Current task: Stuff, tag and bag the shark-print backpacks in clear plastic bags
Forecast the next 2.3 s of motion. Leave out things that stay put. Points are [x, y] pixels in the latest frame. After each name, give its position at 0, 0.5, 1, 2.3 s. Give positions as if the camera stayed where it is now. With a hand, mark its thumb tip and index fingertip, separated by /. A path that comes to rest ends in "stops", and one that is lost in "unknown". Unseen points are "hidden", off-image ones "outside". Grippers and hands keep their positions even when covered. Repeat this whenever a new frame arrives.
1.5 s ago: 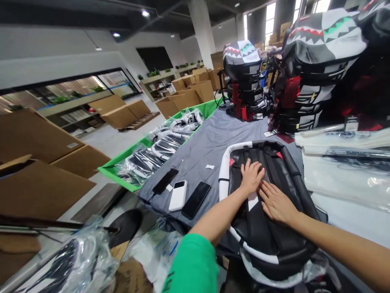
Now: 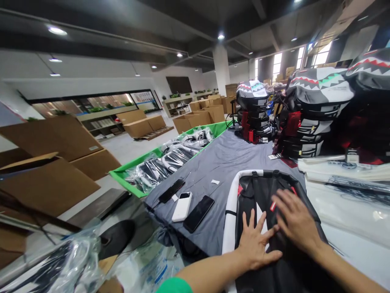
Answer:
black and white backpack: [273, 236] [269, 231] hidden [270, 223]
clear plastic bag: [352, 210] [352, 210] [376, 222] [348, 209]
left hand: [283, 256]/[280, 224] [277, 218]/[276, 197] unknown
right hand: [277, 213]/[271, 198] [275, 203]/[277, 192] [323, 203]/[330, 210] [281, 180]/[283, 187]

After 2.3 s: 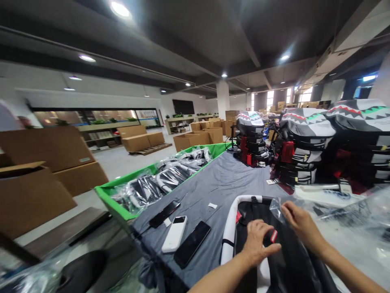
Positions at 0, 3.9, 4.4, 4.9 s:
black and white backpack: [271, 256] hidden hidden [264, 222]
clear plastic bag: [341, 236] hidden hidden [268, 240]

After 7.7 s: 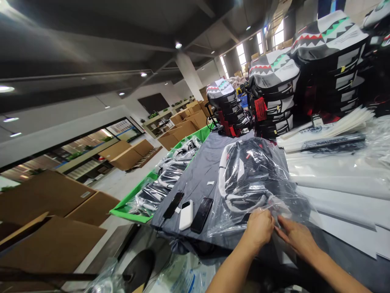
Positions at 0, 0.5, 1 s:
thin white adhesive backing strip: [276, 221] [296, 235] [306, 251]
left hand: [271, 224]/[271, 227] [286, 227]/[286, 224] [297, 236]/[305, 235]
right hand: [276, 225]/[277, 225] [299, 246]/[294, 235] [311, 257]/[304, 250]

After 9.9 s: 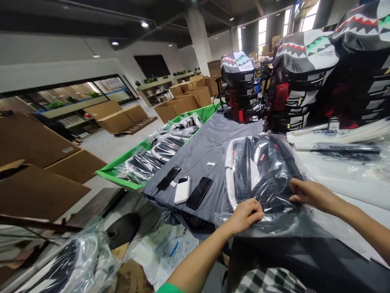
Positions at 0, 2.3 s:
clear plastic bag: [263, 186] [270, 181]
left hand: [265, 216]/[260, 222] [242, 215]/[236, 218]
right hand: [290, 202]/[295, 199] [258, 226]/[268, 230]

